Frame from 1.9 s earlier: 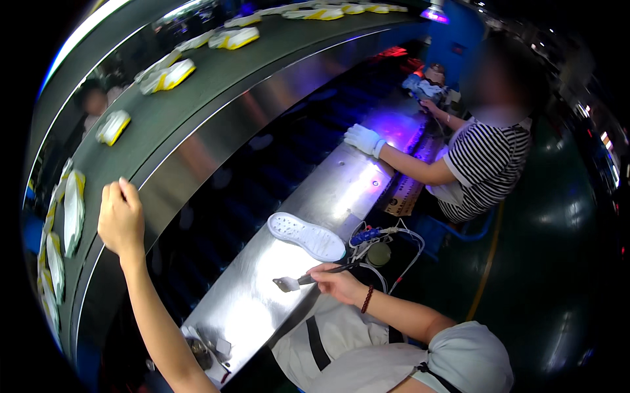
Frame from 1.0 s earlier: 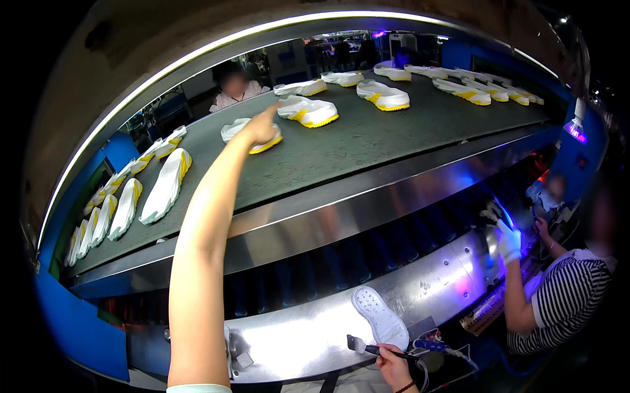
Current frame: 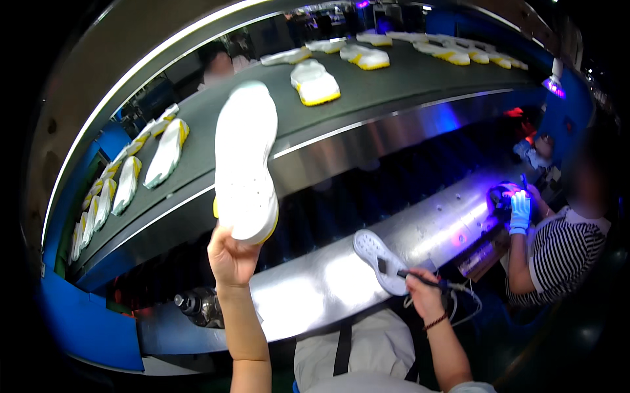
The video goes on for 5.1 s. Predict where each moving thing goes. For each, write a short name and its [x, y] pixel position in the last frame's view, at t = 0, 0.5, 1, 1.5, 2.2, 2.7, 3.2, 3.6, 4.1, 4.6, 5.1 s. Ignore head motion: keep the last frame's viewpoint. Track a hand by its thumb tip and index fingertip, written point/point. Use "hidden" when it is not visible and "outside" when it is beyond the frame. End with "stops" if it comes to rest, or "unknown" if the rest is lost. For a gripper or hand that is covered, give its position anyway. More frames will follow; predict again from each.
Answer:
black-handled glue brush: [411, 276] [389, 281] [357, 295] [370, 296] [382, 318] [363, 318] [371, 326] [385, 330] [384, 324] [385, 305] [370, 295]
white and yellow shoe sole: [246, 162] [339, 301] [345, 298] [347, 308] [297, 287] [296, 264] [310, 267] [344, 295] [343, 321] [330, 310] [328, 299]
left hand: [215, 228]/[221, 204] [297, 295]/[341, 287] [308, 286]/[340, 274] [305, 291]/[345, 279] [254, 294]/[298, 258] [261, 300]/[310, 261] [280, 290]/[318, 269] [318, 297]/[339, 294] [321, 307]/[335, 314] [270, 295]/[295, 294] [291, 282]/[328, 270]
right hand: [408, 278]/[408, 270] [391, 281]/[388, 273] [344, 295]/[343, 287] [352, 305]/[348, 296] [373, 327]/[365, 318] [363, 329]/[358, 317] [365, 339]/[356, 331] [376, 343]/[365, 336] [379, 338]/[369, 334] [385, 320]/[378, 312] [360, 303]/[356, 295]

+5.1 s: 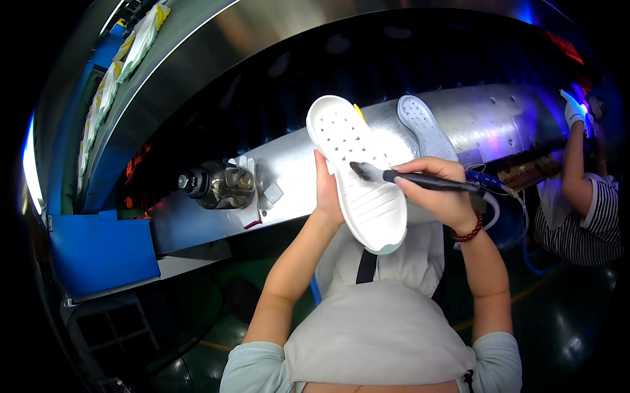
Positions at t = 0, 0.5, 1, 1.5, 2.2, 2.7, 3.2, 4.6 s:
black-handled glue brush: [413, 179] [402, 226] [415, 196] [401, 197] [402, 217] [425, 219] [452, 228] [443, 174]
white and yellow shoe sole: [356, 175] [334, 160] [313, 138] [339, 119] [389, 141] [384, 194] [366, 193] [299, 61]
left hand: [312, 148]/[361, 137] [282, 150]/[333, 124] [250, 140]/[307, 100] [289, 157]/[337, 133] [330, 157]/[367, 148] [361, 173]/[377, 185] [326, 178]/[343, 187] [211, 109]/[258, 69]
right hand: [399, 188]/[395, 175] [389, 233]/[384, 222] [418, 208]/[413, 193] [393, 218]/[389, 202] [395, 231]/[389, 222] [418, 236]/[410, 231] [437, 231]/[431, 225] [449, 183]/[442, 172]

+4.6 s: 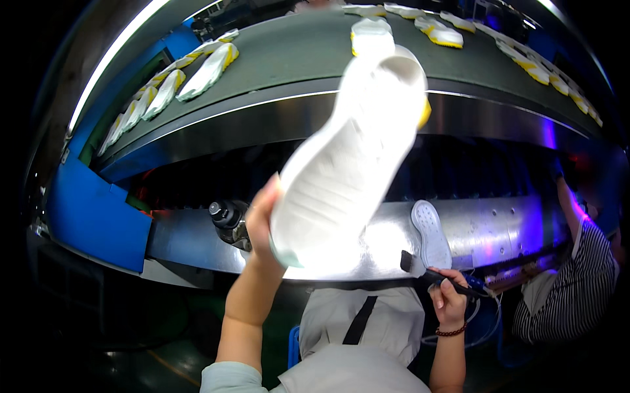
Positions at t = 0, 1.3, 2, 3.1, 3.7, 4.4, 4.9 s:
black-handled glue brush: [438, 277] [453, 261] [419, 242] [420, 255] [428, 269] [424, 280] [415, 285]
white and yellow shoe sole: [349, 157] [245, 58] stops
white and yellow shoe sole: [372, 37] [369, 160] [387, 275] [397, 262] [392, 261] [365, 233] [377, 218]
left hand: [277, 181]/[322, 160] [300, 201]/[356, 177] [355, 255]/[397, 258] [372, 235]/[411, 231] [364, 238]/[403, 234] [309, 225]/[369, 204] [324, 239]/[377, 210]
right hand: [441, 284]/[438, 275] [456, 267]/[455, 254] [412, 243]/[411, 235] [401, 254]/[398, 245] [422, 274]/[417, 262] [417, 289]/[413, 278] [408, 297]/[407, 282]

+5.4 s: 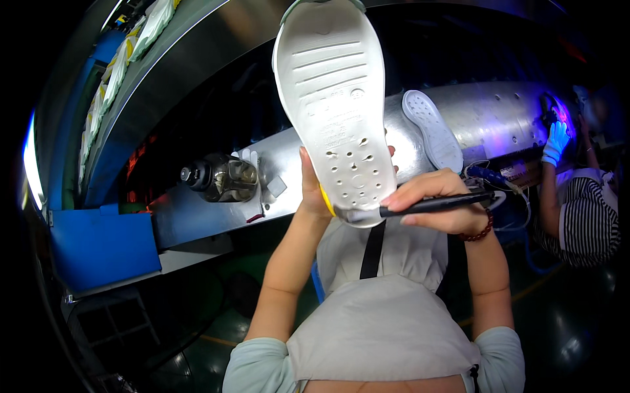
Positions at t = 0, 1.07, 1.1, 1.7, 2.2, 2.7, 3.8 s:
black-handled glue brush: [418, 206] [447, 214] [439, 196] [447, 219] [408, 248] [430, 196] [435, 179]
white and yellow shoe sole: [337, 113] [376, 177] [378, 179] [327, 160] [337, 157] [322, 147] [403, 108]
left hand: [294, 150]/[360, 118] [340, 165]/[366, 172] [336, 163]/[363, 169] [274, 137]/[326, 121] [287, 139]/[348, 119] [259, 134]/[330, 97] [334, 136]/[375, 118]
right hand: [408, 221]/[398, 208] [430, 224]/[419, 217] [430, 217]/[420, 209] [432, 226]/[425, 209] [396, 233]/[393, 228] [415, 218]/[409, 203] [424, 204]/[414, 187]

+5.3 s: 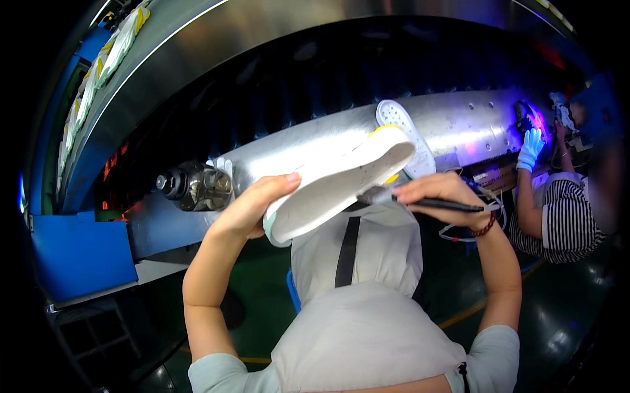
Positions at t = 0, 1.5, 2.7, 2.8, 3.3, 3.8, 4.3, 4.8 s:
black-handled glue brush: [418, 200] [427, 181] [433, 181] [433, 177] [459, 173] [405, 127] [399, 187] [413, 175]
white and yellow shoe sole: [340, 187] outside stops
white and yellow shoe sole: hidden outside outside outside [353, 162] [375, 172] [351, 174] [368, 162]
left hand: [293, 172]/[308, 185] outside outside [232, 7]/outside [305, 140]/[361, 142] [333, 155]/[375, 149] [308, 157]/[355, 147] [310, 146]/[360, 127]
right hand: [413, 211]/[405, 203] [429, 180]/[422, 173] [430, 178]/[425, 171] [430, 175]/[426, 167] [456, 177]/[455, 163] [395, 129]/[394, 120] [392, 192]/[388, 181] [397, 188]/[389, 173]

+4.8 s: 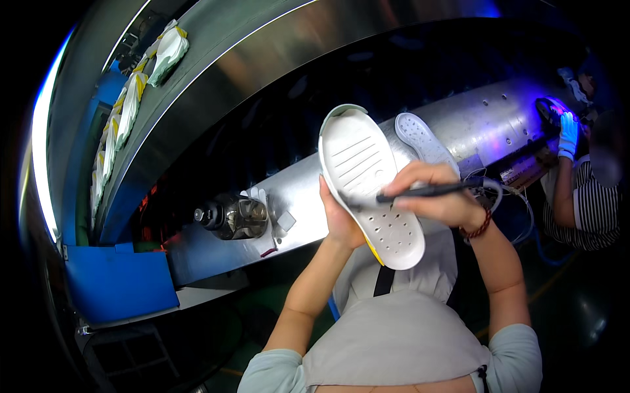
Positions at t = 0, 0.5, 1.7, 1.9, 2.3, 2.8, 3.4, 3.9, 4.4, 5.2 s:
black-handled glue brush: [413, 193] [421, 193] [431, 211] [445, 228] [437, 222] [445, 239] [420, 194] [426, 241] [417, 226] [410, 212]
white and yellow shoe sole: [371, 187] [329, 166] [342, 136] [384, 158] [385, 184] [376, 202] [357, 187] [349, 191] [336, 180] [352, 131]
left hand: [315, 179]/[360, 153] [274, 183]/[323, 133] [306, 173]/[356, 145] [348, 181]/[372, 165] [351, 197]/[378, 179] [328, 199]/[357, 194] [311, 169]/[358, 149] [303, 176]/[348, 150] [282, 177]/[331, 140] [308, 183]/[357, 143]
right hand: [399, 209]/[390, 195] [416, 214]/[406, 200] [416, 234]/[404, 222] [431, 250]/[417, 239] [426, 243]/[414, 234] [434, 247]/[423, 243] [413, 206]/[407, 193] [412, 242]/[408, 234] [410, 233]/[402, 223] [416, 221]/[407, 206]

